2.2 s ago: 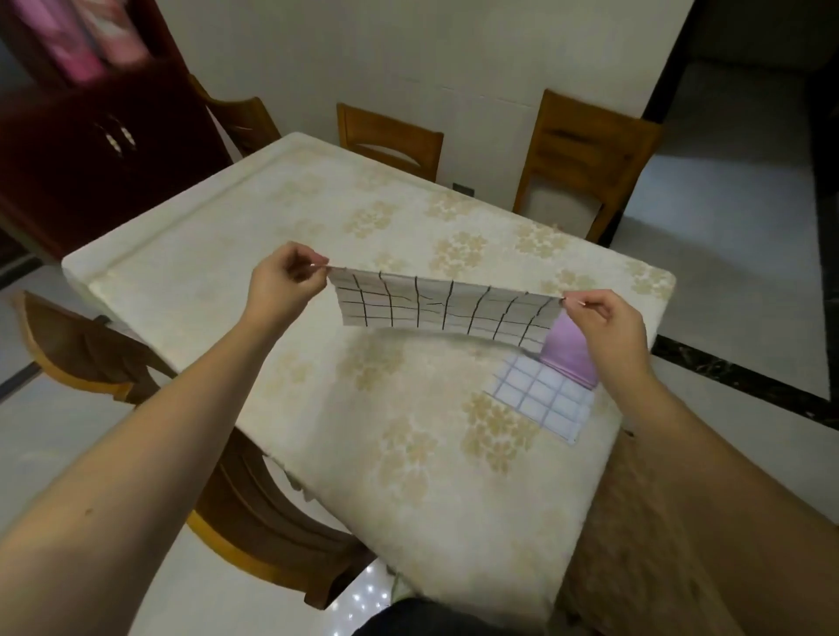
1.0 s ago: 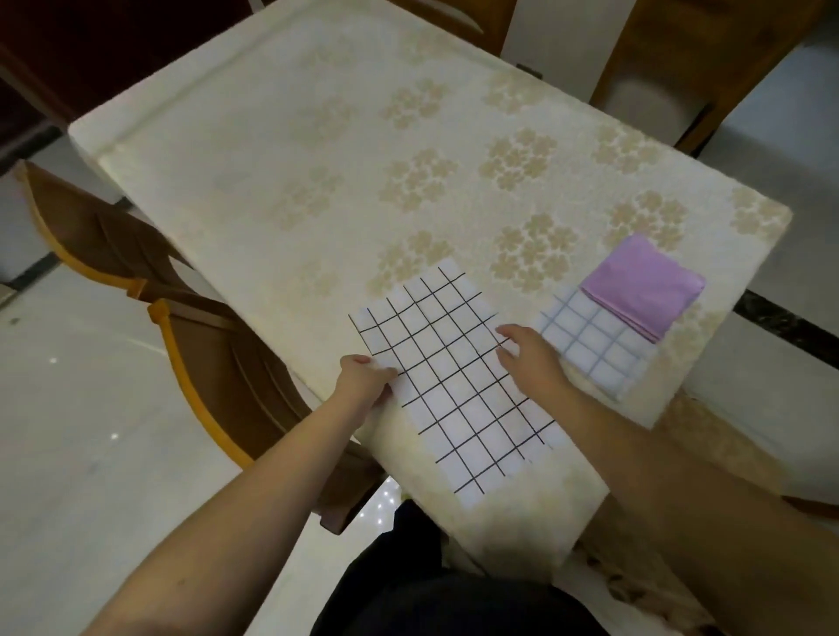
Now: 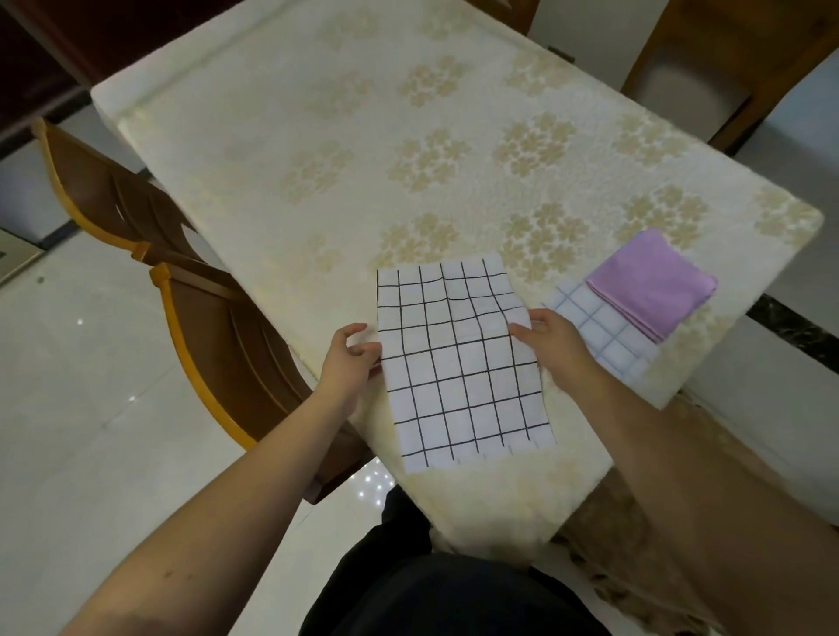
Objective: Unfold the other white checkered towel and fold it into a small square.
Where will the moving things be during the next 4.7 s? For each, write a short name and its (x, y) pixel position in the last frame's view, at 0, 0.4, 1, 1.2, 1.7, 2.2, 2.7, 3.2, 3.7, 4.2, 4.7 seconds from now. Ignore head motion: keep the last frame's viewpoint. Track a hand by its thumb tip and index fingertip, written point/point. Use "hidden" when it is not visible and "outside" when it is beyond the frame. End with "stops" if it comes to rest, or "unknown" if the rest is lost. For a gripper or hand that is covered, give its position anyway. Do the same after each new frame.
white towel with black grid: (458, 357) (469, 334) (487, 304) (495, 322) (482, 370) (482, 370) (500, 401) (503, 395) (566, 349) (617, 339) (592, 336)
left hand: (375, 347)/(365, 328) (397, 332)/(400, 309) (414, 268)/(414, 272) (421, 251)/(419, 257) (446, 331)/(420, 300) (430, 345)/(424, 345) (462, 426)/(460, 423) (526, 311)/(514, 350) (568, 322)/(577, 321) (603, 291)/(606, 287) (551, 288)/(542, 279)
right hand: (509, 324)/(519, 316) (532, 319)/(533, 300) (573, 295)/(587, 297) (574, 305)/(590, 313) (539, 392)/(552, 386) (538, 373)/(555, 364) (553, 367)/(553, 371) (528, 364)/(531, 350) (592, 374)/(620, 360) (646, 383)/(645, 377) (640, 366)/(658, 367)

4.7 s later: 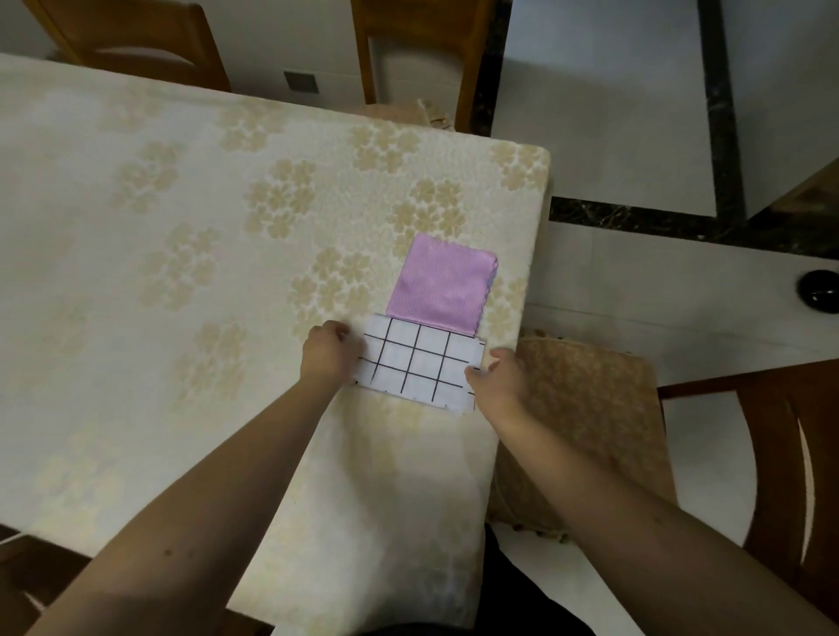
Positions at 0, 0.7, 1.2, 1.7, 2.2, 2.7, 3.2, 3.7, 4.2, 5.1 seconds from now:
white towel with black grid: (417, 362) (411, 373) (402, 374) (440, 305) (447, 283) (448, 283) (443, 304) (441, 347) (421, 398) outside
white towel with light blue grid: hidden hidden hidden hidden hidden hidden (408, 308) (407, 375) (376, 463) outside
folded purple towel: (443, 283) (443, 283) (443, 283) (443, 283) (443, 283) (414, 255) (399, 290) (388, 335) (361, 417) outside
left hand: (356, 340)/(348, 332) (372, 369)/(353, 356) (361, 356)/(365, 346) (415, 279)/(400, 276) (412, 275)/(403, 264) (415, 268)/(403, 296) (417, 317)/(410, 301) (401, 354)/(403, 348) (354, 377)/(368, 400) outside
right hand: (467, 368)/(486, 356) (468, 329)/(480, 333) (429, 354)/(454, 309) (447, 317)/(449, 303) (473, 291)/(502, 285) (464, 286)/(468, 301) (461, 311)/(465, 301) (465, 340)/(463, 334) (445, 383)/(440, 378) outside

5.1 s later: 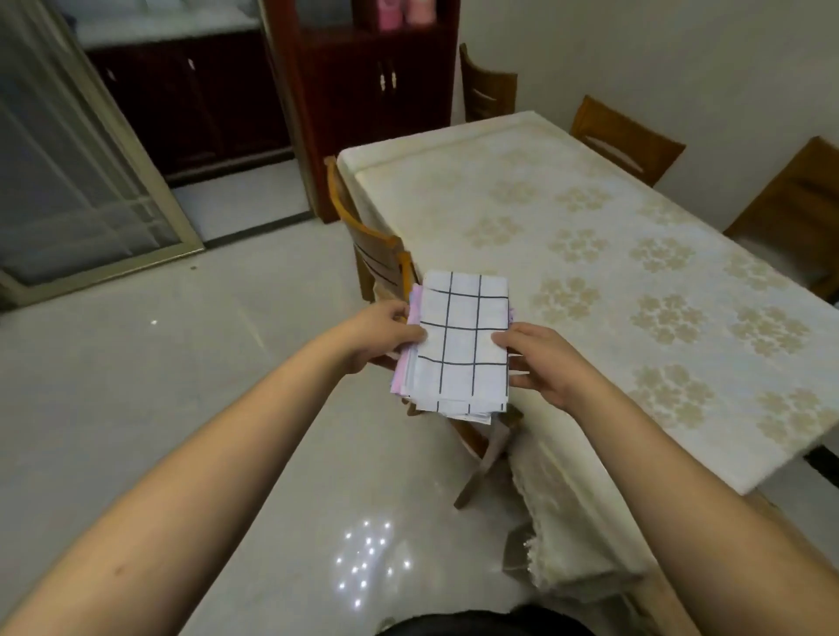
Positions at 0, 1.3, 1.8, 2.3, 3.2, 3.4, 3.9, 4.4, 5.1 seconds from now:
white towel with black grid: (460, 342) (299, 196) (274, 143) (331, 104) (365, 144) (367, 149) (368, 155) (376, 153) (374, 151)
white towel with light blue grid: (412, 370) (270, 220) (247, 158) (301, 117) (347, 141) (348, 144) (354, 148) (363, 145) (363, 146)
folded purple towel: (412, 315) (257, 180) (243, 121) (313, 82) (358, 126) (360, 131) (362, 139) stops
left hand: (425, 332)/(425, 325) (273, 195)/(275, 186) (254, 140)/(262, 133) (316, 102)/(324, 96) (355, 140)/(364, 141) (358, 141)/(366, 142) (359, 147)/(367, 149) (363, 144)/(369, 144) (362, 137)/(365, 138)
right hand: (494, 337)/(485, 336) (318, 193)/(317, 193) (287, 142)/(290, 145) (345, 106)/(344, 106) (370, 145)/(372, 146) (371, 150)/(379, 155) (371, 158)/(374, 164) (375, 158)/(386, 166) (378, 156)/(383, 163)

